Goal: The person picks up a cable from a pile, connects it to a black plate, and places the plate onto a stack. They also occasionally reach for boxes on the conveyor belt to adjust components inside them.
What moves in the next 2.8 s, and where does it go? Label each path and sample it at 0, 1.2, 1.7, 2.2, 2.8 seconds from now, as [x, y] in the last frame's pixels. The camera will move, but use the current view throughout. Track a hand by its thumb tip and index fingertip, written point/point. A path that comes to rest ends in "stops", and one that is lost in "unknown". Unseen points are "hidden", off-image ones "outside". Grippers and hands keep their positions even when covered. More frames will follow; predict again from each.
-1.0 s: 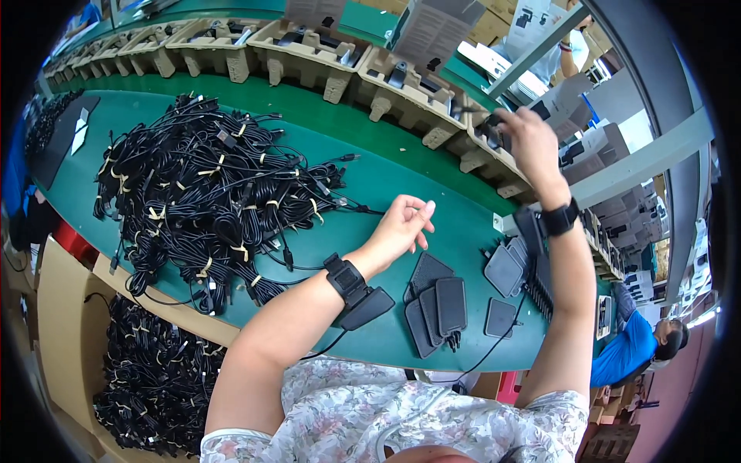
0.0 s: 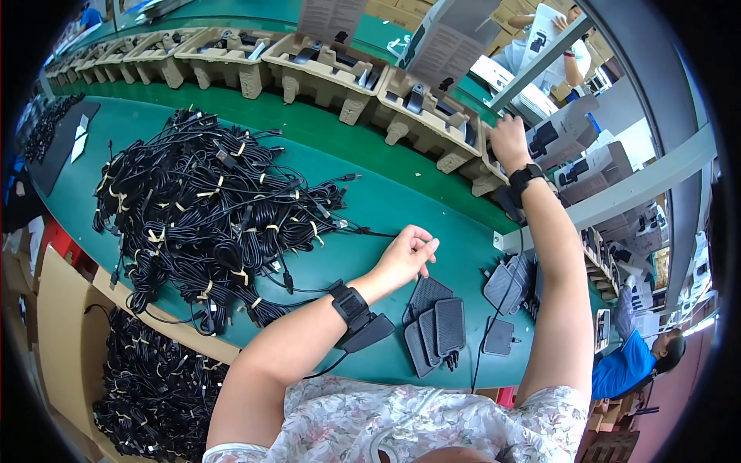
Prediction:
black rectangular plate: [502, 289] [502, 289] [491, 284] [453, 259] [492, 177]
right hand: [495, 137]/[498, 139] [506, 149]/[512, 147] [486, 301]/[501, 274] [453, 267]/[462, 233] [508, 166]/[513, 153]

